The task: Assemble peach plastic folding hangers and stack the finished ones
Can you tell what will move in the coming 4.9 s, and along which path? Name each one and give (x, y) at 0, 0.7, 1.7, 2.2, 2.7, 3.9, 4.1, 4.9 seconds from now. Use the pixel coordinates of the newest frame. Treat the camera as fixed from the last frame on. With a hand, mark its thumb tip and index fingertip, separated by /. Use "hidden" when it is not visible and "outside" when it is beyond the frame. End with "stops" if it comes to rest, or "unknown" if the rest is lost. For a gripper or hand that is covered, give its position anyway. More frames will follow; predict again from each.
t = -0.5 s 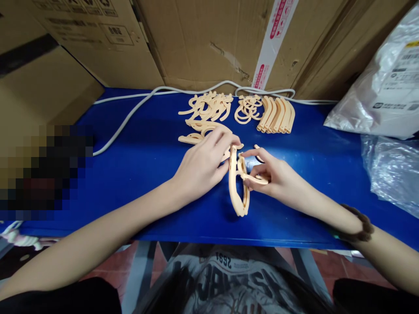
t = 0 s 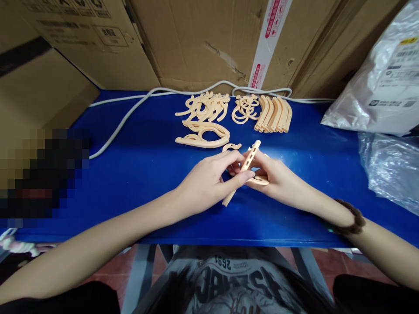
peach folding hanger: (240, 173) (257, 224) (227, 184) (245, 202) (246, 178) (241, 171) (241, 170) (244, 169)
peach hanger end clip: (262, 176) (279, 171) (269, 153) (275, 146) (268, 152) (273, 169) (274, 167) (275, 173)
left hand: (255, 171)/(247, 175) (261, 195)/(257, 194) (244, 165)/(237, 169) (244, 179)/(244, 190) (248, 177)/(244, 177) (250, 186)/(243, 186) (250, 184)/(249, 179) (247, 181)/(244, 182)

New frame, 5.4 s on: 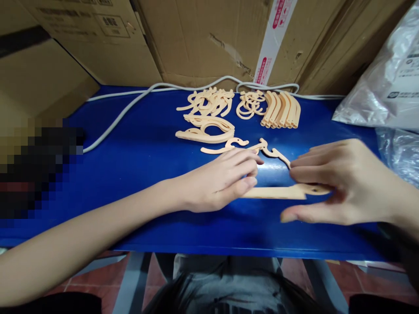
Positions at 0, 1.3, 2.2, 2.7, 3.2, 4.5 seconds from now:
peach folding hanger: (262, 185) (249, 182) (260, 182) (271, 185) (271, 180) (267, 175)
left hand: (260, 186)/(247, 190) (250, 178)/(254, 166) (240, 165)/(254, 161) (257, 191)/(274, 150) (252, 177)/(255, 149) (248, 190)/(267, 148)
right hand: (279, 214)/(319, 197) (265, 184)/(258, 188) (281, 158)/(271, 159) (266, 168)/(257, 146) (268, 160)/(251, 153) (260, 169)/(271, 177)

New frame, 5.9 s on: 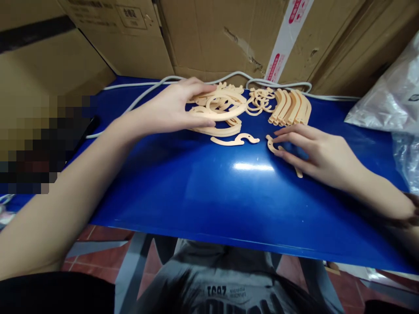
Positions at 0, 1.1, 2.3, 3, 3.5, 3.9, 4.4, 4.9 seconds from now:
peach folding hanger: (217, 106) (218, 121) (214, 118) (214, 118) (214, 117) (209, 120) stops
left hand: (219, 122)/(217, 90) (215, 134)/(219, 105) (202, 111)/(201, 105) (198, 110)/(199, 106) (196, 111)/(198, 106) (196, 109)/(198, 98) (241, 149)/(251, 147) (260, 138)/(264, 136)
right hand: (275, 151)/(271, 145) (275, 157)/(266, 148) (273, 157)/(264, 147) (273, 157)/(264, 147) (274, 158)/(266, 146) (275, 156)/(266, 147) (283, 152)/(273, 152) (278, 159)/(266, 153)

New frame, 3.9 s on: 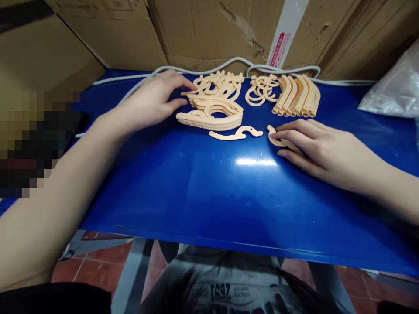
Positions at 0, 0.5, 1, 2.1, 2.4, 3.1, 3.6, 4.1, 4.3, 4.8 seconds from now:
curved peach hanger arm: hidden hidden hidden hidden (316, 82) (236, 157) (233, 160) stops
curved peach hanger arm: hidden hidden hidden hidden (319, 85) (244, 163) (242, 167) stops
peach hanger hook: hidden hidden hidden hidden hidden hidden hidden (264, 88) (267, 86) (290, 84)
left hand: (192, 101)/(194, 89) (243, 143)/(253, 141) (263, 131)/(267, 128) (316, 101)/(305, 91) (314, 89)/(306, 78) (221, 172)/(213, 166) (242, 119)/(235, 118) (249, 102)/(247, 101) (253, 93)/(253, 99) (276, 71)/(261, 64)
right hand: (280, 150)/(270, 140) (289, 145)/(277, 146) (285, 152)/(270, 147) (275, 155)/(269, 151) (276, 156)/(267, 150) (278, 151)/(269, 143) (278, 148)/(268, 140) (276, 155)/(265, 142) (277, 155)/(266, 142) (282, 138)/(280, 118)

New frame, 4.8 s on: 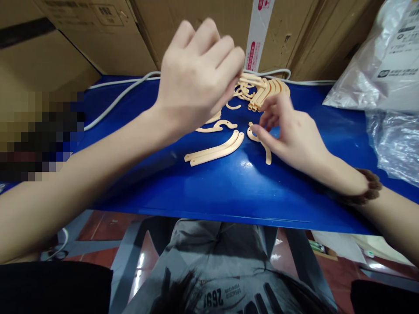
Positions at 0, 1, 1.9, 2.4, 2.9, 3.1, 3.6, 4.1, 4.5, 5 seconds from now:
curved peach hanger arm: (213, 148) (202, 153) (222, 143) (216, 147) (197, 164) (195, 164) (203, 134) (217, 138) (200, 133) (232, 130)
curved peach hanger arm: (220, 154) (209, 157) (227, 150) (224, 155) (226, 158) (226, 158) (230, 162) stops
peach hanger hook: (252, 80) (276, 96) (262, 106) (267, 105) (273, 111) (272, 111) (270, 114) (268, 114) stops
left hand: (235, 68)/(230, 65) (265, 163)/(266, 151) (238, 145)/(242, 121) (242, 136)/(253, 112) (235, 111)/(230, 146) (230, 118)/(212, 143) (250, 108)/(237, 134) (235, 104)/(231, 125) (209, 103)/(210, 120) (243, 124)/(231, 135)
right hand: (251, 126)/(250, 110) (277, 94)/(280, 106) (252, 113)/(263, 123) (260, 116)/(263, 106) (267, 120)/(265, 106) (266, 120)/(264, 105) (263, 121)/(263, 106) (259, 121)/(260, 105) (257, 121)/(258, 106) (254, 122)/(256, 107)

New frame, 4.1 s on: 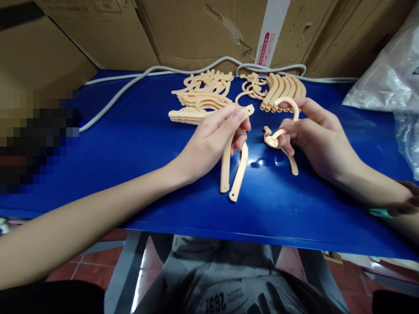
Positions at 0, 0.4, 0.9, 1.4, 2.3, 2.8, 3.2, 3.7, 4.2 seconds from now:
curved peach hanger arm: (228, 144) (207, 136) (245, 135) (245, 140) (247, 144) stops
left hand: (253, 106)/(247, 130) (220, 104)/(222, 124) (262, 130)/(247, 142) (252, 136)/(251, 144) (258, 143)/(252, 151) (259, 144)/(255, 151) (259, 145)/(254, 151) stops
right hand: (277, 125)/(278, 107) (276, 125)/(276, 108) (272, 126)/(274, 109) (275, 130)/(279, 103) (273, 128)/(277, 102) (275, 130)/(277, 103) (273, 129)/(276, 103) (270, 129)/(274, 103) (268, 130)/(273, 104)

